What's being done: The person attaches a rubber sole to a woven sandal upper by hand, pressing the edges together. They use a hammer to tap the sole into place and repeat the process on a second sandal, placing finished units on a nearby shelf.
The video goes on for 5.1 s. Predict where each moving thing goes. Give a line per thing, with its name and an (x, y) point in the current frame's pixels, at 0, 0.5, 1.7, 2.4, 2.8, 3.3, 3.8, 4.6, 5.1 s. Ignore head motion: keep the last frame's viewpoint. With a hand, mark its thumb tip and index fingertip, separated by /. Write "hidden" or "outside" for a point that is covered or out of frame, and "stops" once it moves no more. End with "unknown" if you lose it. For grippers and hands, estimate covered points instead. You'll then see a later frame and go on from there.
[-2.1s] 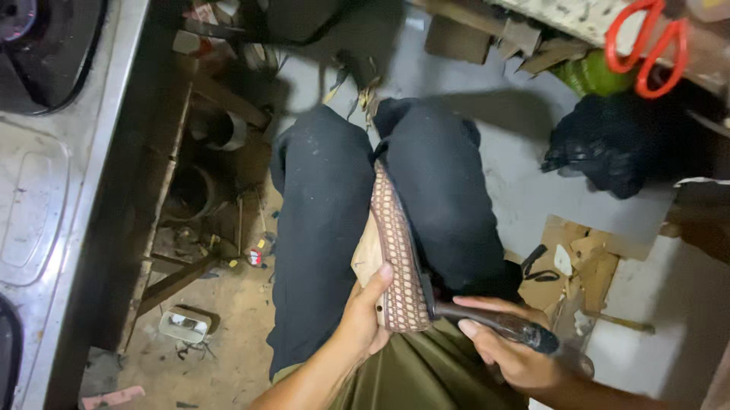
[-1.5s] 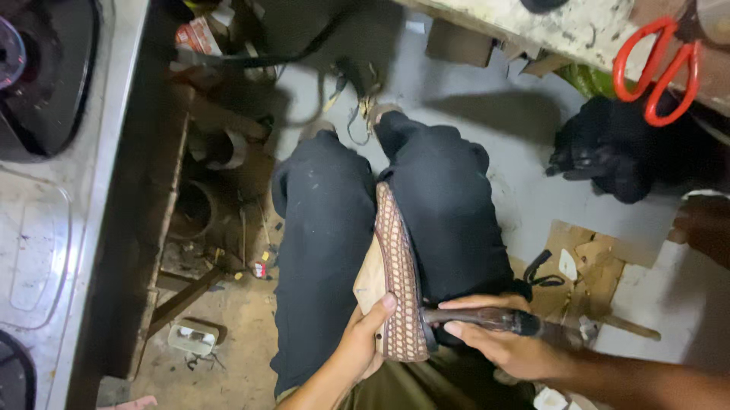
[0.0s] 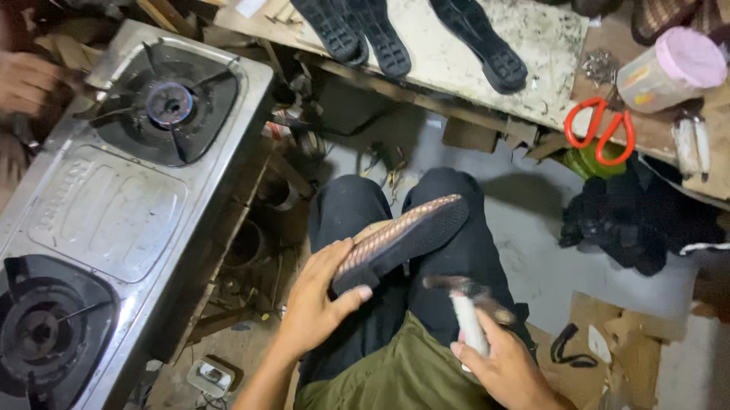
hammer with white wrapped handle: (468, 317) (617, 342) (683, 360) (514, 261) (456, 260) (673, 379) (500, 266) (506, 264) (630, 336)
brown woven sandal on a last: (399, 241) (408, 219) (423, 221) (417, 222) (409, 219) (423, 220) stops
left hand: (365, 292)/(350, 240) (353, 224)/(354, 205) (400, 254)/(399, 189) (397, 253)/(399, 192) (397, 247)/(390, 199) (425, 256)/(437, 183) (422, 255)/(437, 187) stops
right hand: (462, 345)/(466, 314) (545, 337)/(531, 312) (587, 363)/(579, 318) (506, 294)/(516, 272) (459, 291)/(474, 266) (564, 341)/(559, 326) (502, 297)/(506, 281) (502, 292)/(513, 276) (553, 313)/(547, 300)

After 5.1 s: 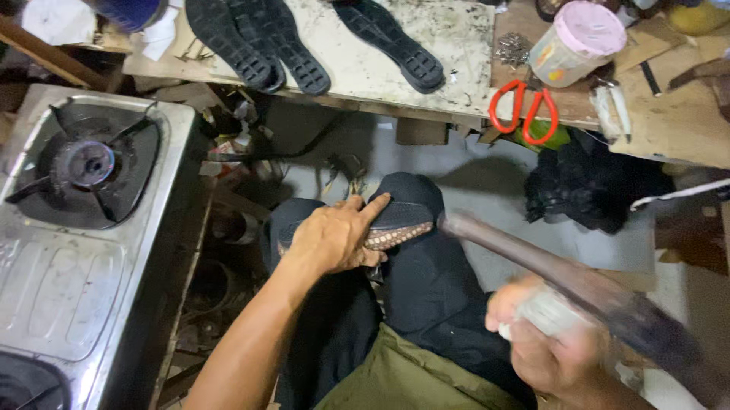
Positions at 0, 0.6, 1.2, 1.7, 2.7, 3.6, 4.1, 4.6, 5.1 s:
hammer with white wrapped handle: (565, 310) (451, 258) (407, 286) (492, 297) (439, 344) (460, 253) (574, 276) (555, 307) (500, 109)
brown woven sandal on a last: (374, 225) (356, 229) (338, 216) (347, 217) (363, 242) (375, 238) (380, 239) (379, 232) (364, 249)
left hand: (378, 263)/(383, 195) (324, 268)/(304, 208) (312, 251)/(286, 204) (328, 261)/(290, 216) (332, 300)/(305, 253) (349, 259)/(344, 226) (349, 269)/(345, 227) (362, 271)/(345, 213) (363, 290)/(345, 223)
right hand: (493, 301)/(489, 288) (451, 277)/(460, 237) (382, 297)/(375, 273) (455, 303)/(440, 293) (416, 331)/(399, 288) (455, 279)/(459, 243) (497, 275)/(498, 250) (497, 302)/(491, 284) (497, 135)/(514, 102)

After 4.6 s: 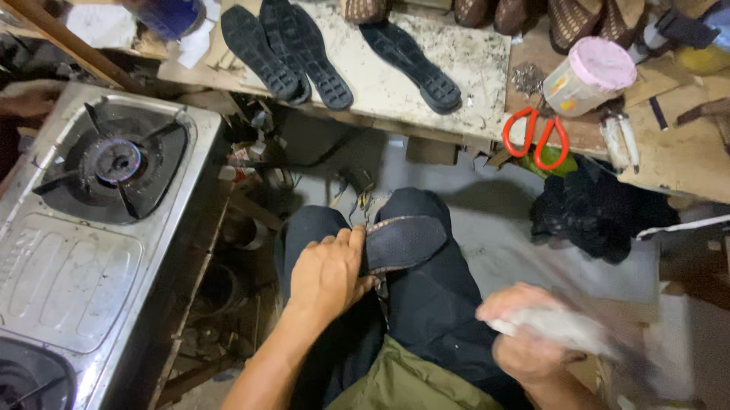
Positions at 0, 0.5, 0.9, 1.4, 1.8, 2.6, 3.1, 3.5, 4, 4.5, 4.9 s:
hammer with white wrapped handle: (559, 328) (510, 136) (492, 117) (496, 122) (495, 112) (442, 254) (497, 269) (475, 301) (483, 332) stops
brown woven sandal on a last: (388, 246) (373, 263) (361, 287) (363, 241) (358, 238) (358, 246) (358, 244) (349, 233) (392, 278) (343, 322) (350, 343)
left hand: (369, 283)/(357, 226) (372, 301)/(357, 235) (354, 301)/(367, 263) (347, 292)/(336, 219) (345, 272)/(352, 208) (347, 274)/(362, 209) (349, 274)/(364, 208) (348, 264)/(337, 198) (360, 294)/(378, 241) (261, 272)/(308, 258) (274, 269)/(318, 259)
right hand: (502, 321)/(496, 303) (506, 160)/(523, 130) (490, 153)/(498, 127) (494, 178)/(506, 150) (507, 145)/(512, 117) (467, 288)/(457, 252) (478, 285)/(473, 265) (503, 330)/(496, 300) (417, 355)/(427, 285) (368, 402)/(364, 363) (418, 392)/(418, 340)

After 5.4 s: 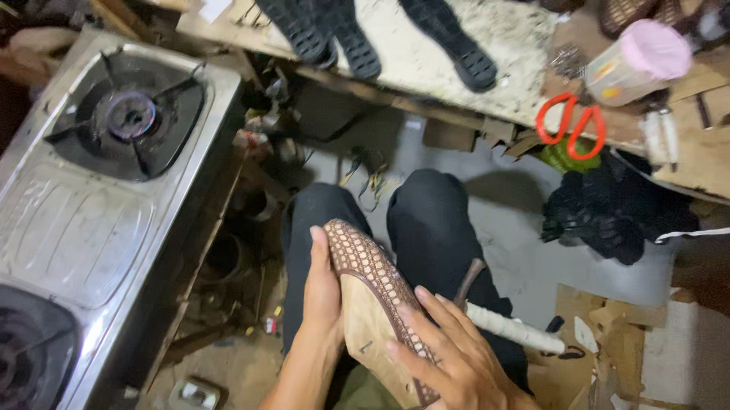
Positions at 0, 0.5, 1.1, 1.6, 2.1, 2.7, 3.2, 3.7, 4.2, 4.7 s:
hammer with white wrapped handle: (502, 326) (502, 326) (502, 326) (502, 326) (502, 326) (502, 326) (502, 326) (502, 326) (502, 326) (491, 267)
brown woven sandal on a last: (374, 307) (463, 151) outside outside outside stops
brown woven sandal on a last: outside outside outside outside outside outside (384, 235) (378, 262) (376, 277) (376, 280)
black rubber sole: (451, 36) (451, 36) (451, 36) (451, 36) (451, 36) (451, 36) (451, 36) (443, 11) (445, 29) (441, 38)
left hand: (314, 226)/(358, 234) (343, 200)/(327, 174) (329, 188)/(316, 176) (330, 184)/(319, 173) (323, 186)/(313, 177) (321, 183)/(307, 167) (345, 210)/(329, 177) (338, 224)/(362, 202) (343, 233)/(364, 208) (350, 240)/(369, 215)
right hand: (408, 390)/(397, 342) (484, 204)/(506, 137) outside outside outside outside (387, 156)/(377, 138) (453, 44)/(457, 12) (463, 118)/(469, 76) (496, 283)/(483, 236)

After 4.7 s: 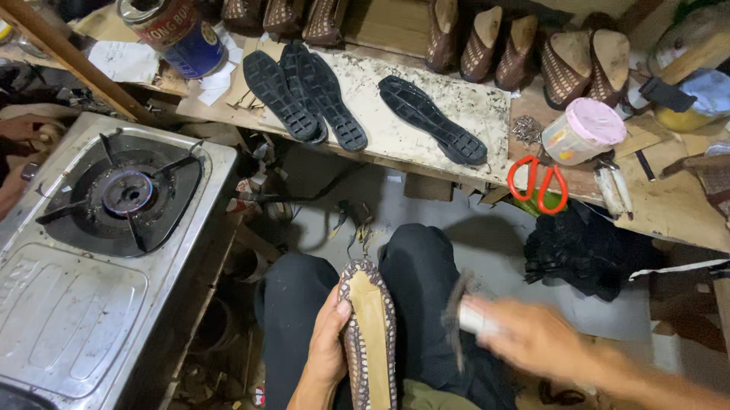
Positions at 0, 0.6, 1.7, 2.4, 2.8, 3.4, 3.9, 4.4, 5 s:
hammer with white wrapped handle: (479, 322) (491, 149) (494, 154) stops
brown woven sandal on a last: (370, 339) (377, 330) (375, 323) (398, 362) (382, 369) (380, 374) (379, 375) (380, 366) (373, 395)
black rubber sole: (335, 102) (335, 102) (433, 204) (463, 291) (438, 369) (417, 379) (415, 380) (412, 401) outside
left hand: (344, 305)/(361, 277) (359, 299)/(372, 274) (359, 290)/(372, 272) (339, 327)/(366, 298) (331, 327)/(360, 301) (346, 363)/(358, 303) (380, 370)/(368, 313) (363, 375)/(362, 337) (347, 404)/(349, 383)
right hand: (486, 337)/(469, 292) (495, 160)/(490, 142) (497, 243)/(494, 225) (459, 295)/(464, 277) (454, 371)/(437, 351) (429, 382)/(420, 373) (431, 382)/(424, 375) (428, 403)/(426, 398) outside

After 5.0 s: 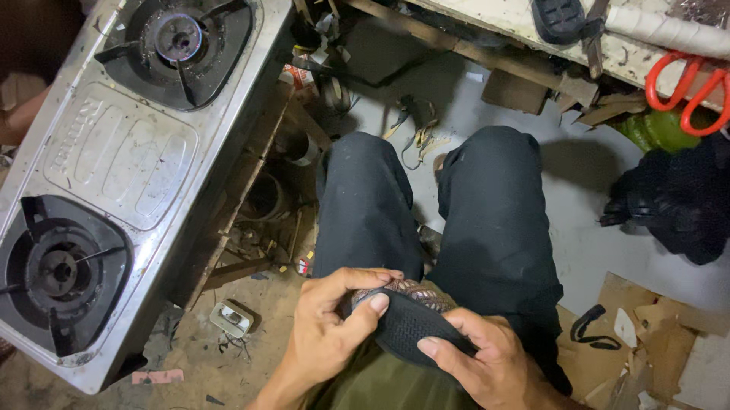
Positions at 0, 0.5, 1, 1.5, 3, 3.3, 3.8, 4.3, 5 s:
brown woven sandal on a last: (411, 298) (408, 305) (399, 307) (406, 313) (448, 240) (447, 235) (448, 235) (440, 248) (453, 267)
black rubber sole: (416, 330) (405, 337) (393, 329) (402, 338) (447, 276) (448, 263) (451, 253) (447, 263) (455, 294)
left hand: (382, 300)/(388, 281) (383, 319)/(384, 298) (358, 312)/(359, 296) (382, 326)/(377, 304) (441, 244)/(424, 218) (445, 226)/(424, 206) (446, 214)/(428, 202) (445, 214)/(450, 182) (455, 265)/(447, 233)
right hand: (428, 347)/(431, 334) (415, 346)/(421, 339) (434, 347)/(443, 343) (427, 344)/(439, 340) (458, 266)/(477, 248) (459, 257)/(480, 239) (463, 242)/(478, 232) (466, 241)/(479, 231) (457, 286)/(473, 269)

